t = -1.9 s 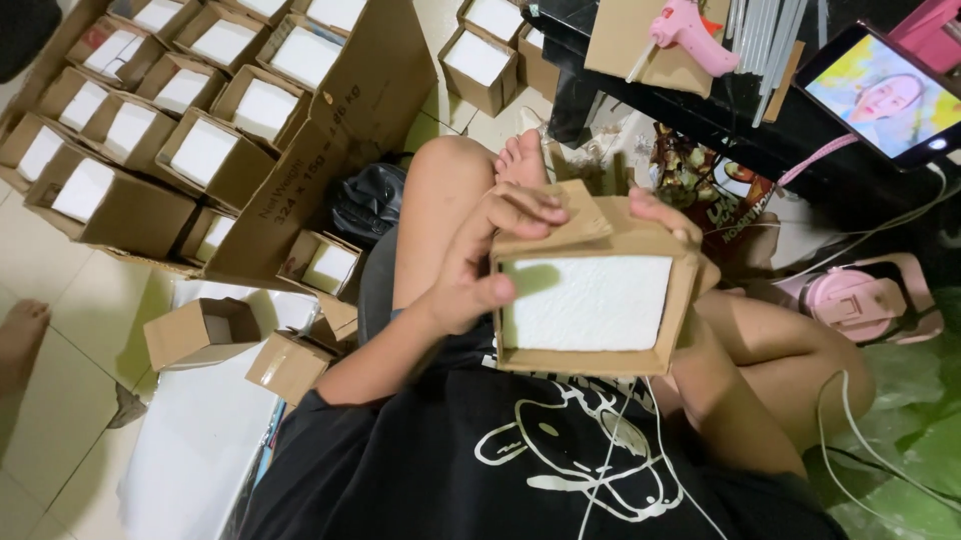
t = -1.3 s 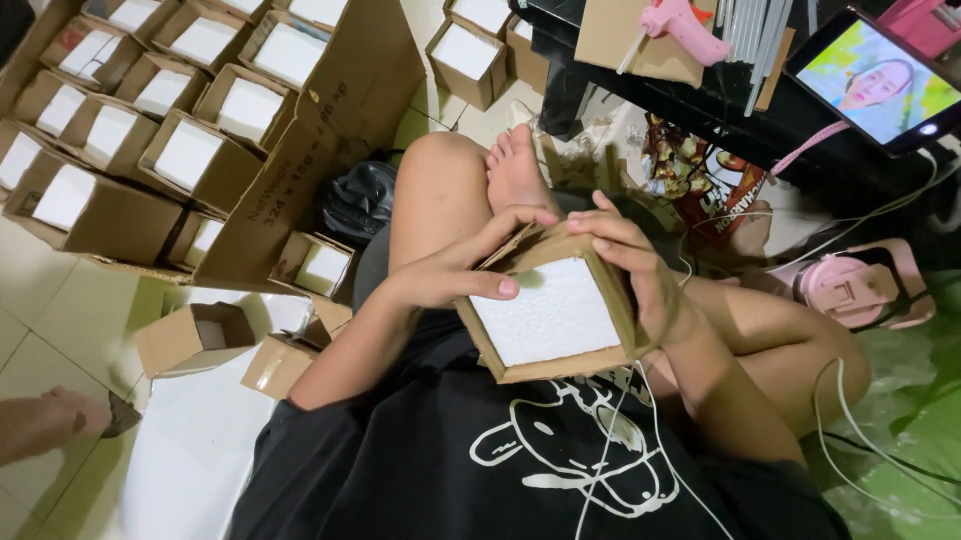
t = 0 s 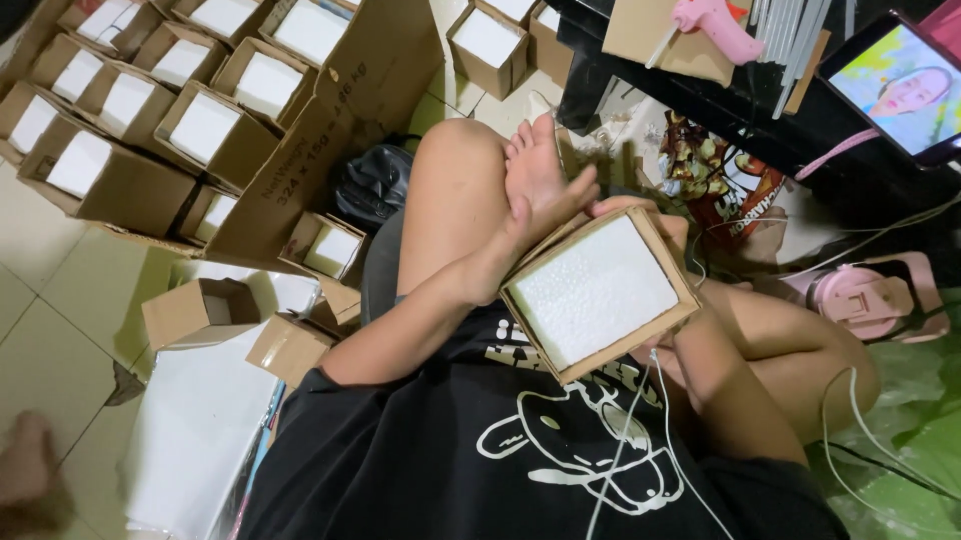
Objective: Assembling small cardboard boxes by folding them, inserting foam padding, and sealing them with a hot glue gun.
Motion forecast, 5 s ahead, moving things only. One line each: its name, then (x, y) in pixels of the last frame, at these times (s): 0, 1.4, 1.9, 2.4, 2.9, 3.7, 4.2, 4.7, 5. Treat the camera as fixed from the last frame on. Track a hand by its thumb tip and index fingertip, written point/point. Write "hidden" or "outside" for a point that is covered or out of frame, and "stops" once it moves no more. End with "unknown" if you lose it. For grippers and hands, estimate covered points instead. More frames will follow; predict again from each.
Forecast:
cardboard box with white foam insert: (598, 291) (581, 250) (584, 225) (582, 221) (568, 234) (550, 239) (581, 194) (599, 229) (614, 268)
left hand: (565, 187)/(570, 154) (574, 184)/(572, 147) (555, 171)/(549, 137) (544, 187)/(542, 174) (541, 231)/(525, 201) (515, 239)/(506, 223) (507, 218)/(482, 174) (582, 304)/(504, 164) (586, 346)/(557, 226)
right hand: (615, 247)/(611, 219) (670, 257)/(642, 170) (661, 214)/(657, 169) (640, 192)/(651, 182) (602, 218)/(625, 193) (570, 257)/(576, 236) (628, 217)/(623, 204) (665, 314)/(680, 193) (607, 211)/(677, 46)

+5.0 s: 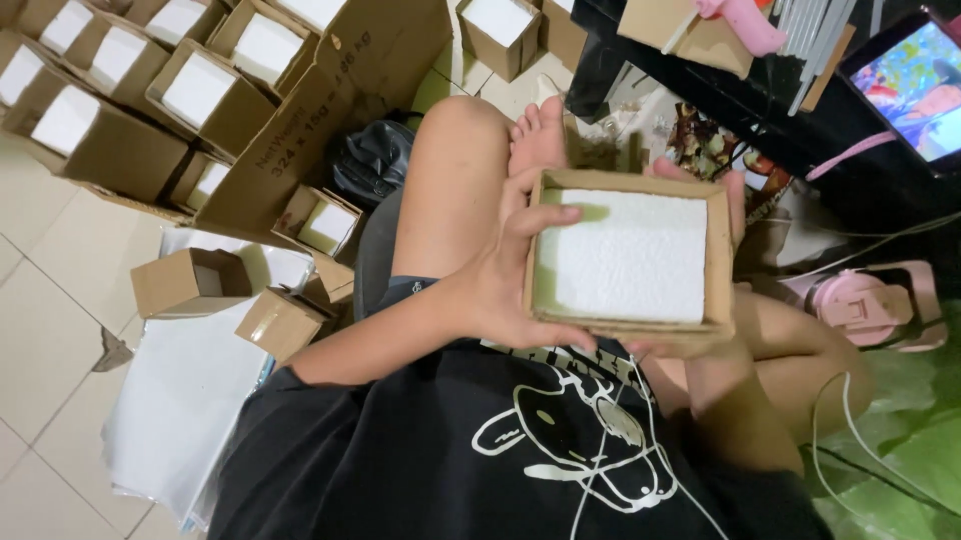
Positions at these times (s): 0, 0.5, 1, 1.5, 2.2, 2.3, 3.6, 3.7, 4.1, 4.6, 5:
cardboard box with white foam insert: (631, 258) (645, 276) (707, 278) (662, 277) (677, 249) (661, 249) (607, 295) (606, 299) (604, 289) (604, 269) (609, 280)
left hand: (594, 337)/(575, 212) (612, 329)/(591, 222) (647, 317)/(629, 199) (584, 329)/(543, 215) (630, 301)/(588, 142) (611, 291)/(585, 146) (518, 197)/(600, 214) (521, 201)/(601, 215) (518, 203)/(590, 218) (503, 165)/(543, 171) (522, 184)/(543, 174)
right hand: (628, 199)/(714, 27) (687, 246)/(783, 152) (878, 202)/(793, 173) (844, 199)/(762, 171) (828, 212)/(748, 186) (797, 210)/(729, 184) (743, 237)/(663, 245) (739, 240)/(661, 249) (743, 250)/(680, 246) (746, 259)/(673, 222) (735, 245)/(673, 219)

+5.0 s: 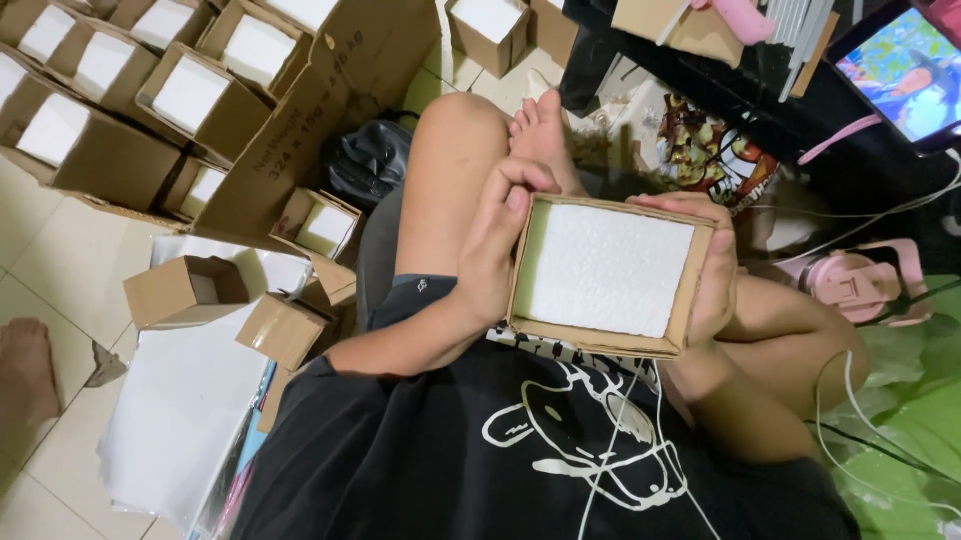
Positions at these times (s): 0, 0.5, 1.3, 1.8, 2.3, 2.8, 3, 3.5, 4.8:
cardboard box with white foam insert: (607, 274) (595, 246) (617, 215) (618, 222) (397, 114) (279, 119) (318, 101) (454, 32) (488, 69)
left hand: (515, 181)/(536, 170) (504, 160)/(552, 158) (597, 273)/(554, 135) (593, 302)/(556, 201) (413, 202)/(287, 103) (279, 152)/(194, 137) (323, 136)/(231, 109) (463, 83)/(415, 43) (472, 118)/(454, 99)
right hand: (732, 236)/(668, 211) (704, 218)/(659, 191) (661, 251)/(713, 145) (617, 313)/(706, 193) (627, 138)/(581, 131) (560, 100)/(535, 105) (554, 94)/(531, 101) (557, 89)/(528, 103) (559, 75)/(543, 97)

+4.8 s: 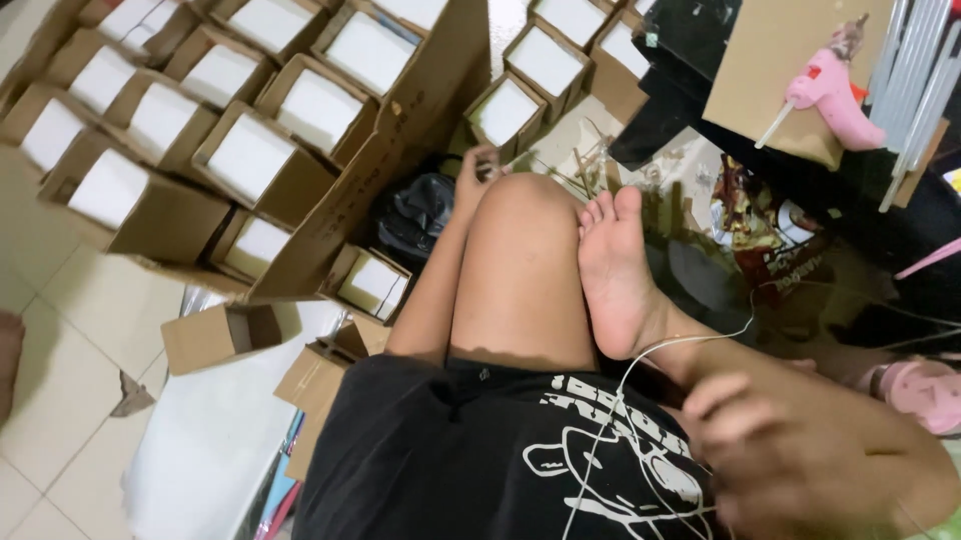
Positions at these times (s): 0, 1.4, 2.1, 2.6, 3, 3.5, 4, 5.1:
small taped cardboard box: (368, 283) (377, 286) (675, 240) (570, 193) (561, 204) (564, 205) (676, 290) (663, 279)
left hand: (510, 167)/(491, 146) (346, 305)/(348, 310) (646, 285)/(647, 234) (558, 271)/(531, 228) (548, 281)/(523, 238) (552, 284)/(528, 241) (648, 352)/(638, 301) (640, 342)/(634, 294)
right hand: (634, 178)/(603, 180) (640, 233)/(619, 203) (937, 217)/(934, 216) (944, 247)/(941, 253) outside outside outside outside

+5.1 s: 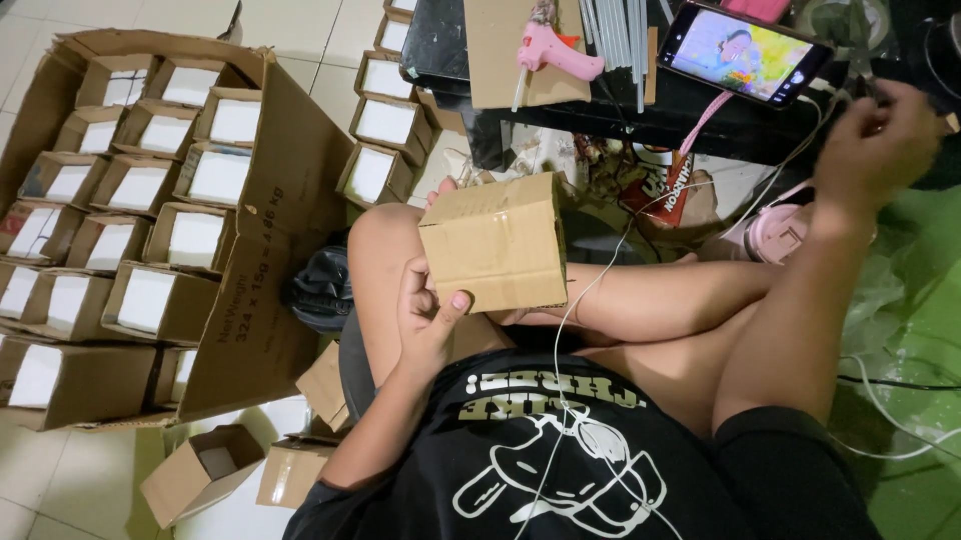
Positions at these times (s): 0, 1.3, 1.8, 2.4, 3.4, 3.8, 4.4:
scissors with black and grey handles: (862, 72) (862, 72) (862, 72) (862, 72) (862, 72) (862, 72) (864, 103)
right hand: (868, 100)/(874, 85) (835, 107)/(837, 94) (790, 106)/(792, 83) (810, 107)/(813, 84) (796, 105)/(799, 83) (789, 106)/(798, 80) (851, 127)/(891, 113)

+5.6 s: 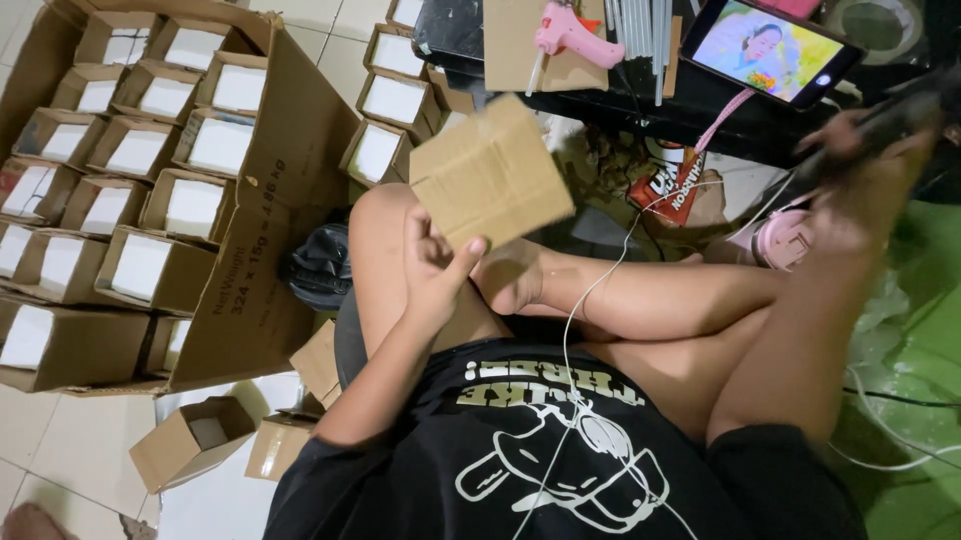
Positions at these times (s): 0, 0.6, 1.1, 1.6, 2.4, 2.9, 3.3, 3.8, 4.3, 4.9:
small taped cardboard box: (491, 177) (495, 135) (499, 171) (531, 211) (515, 243) (510, 228) (500, 218) (440, 196) (407, 182) (441, 184)
scissors with black and grey handles: (871, 132) (605, 228) (716, 221) (685, 216) (674, 193) (658, 192) (627, 209) (616, 212) (524, 267) (518, 271)
left hand: (479, 246)/(451, 207) (460, 184)/(445, 160) (465, 221)/(452, 183) (487, 249)/(471, 235) (475, 299)/(449, 208) (519, 299)/(466, 219) (517, 276)/(452, 204) (480, 248)/(399, 203) (457, 229)/(376, 195) (486, 231)/(413, 202)
right hand: (873, 119)/(888, 109) (601, 315)/(605, 301) (630, 207)/(684, 192) (587, 250)/(622, 202) (601, 234)/(625, 194) (578, 233)/(609, 184) (554, 247)/(580, 198) (576, 258)/(570, 244) (551, 303)/(513, 300) (538, 305)/(512, 318)

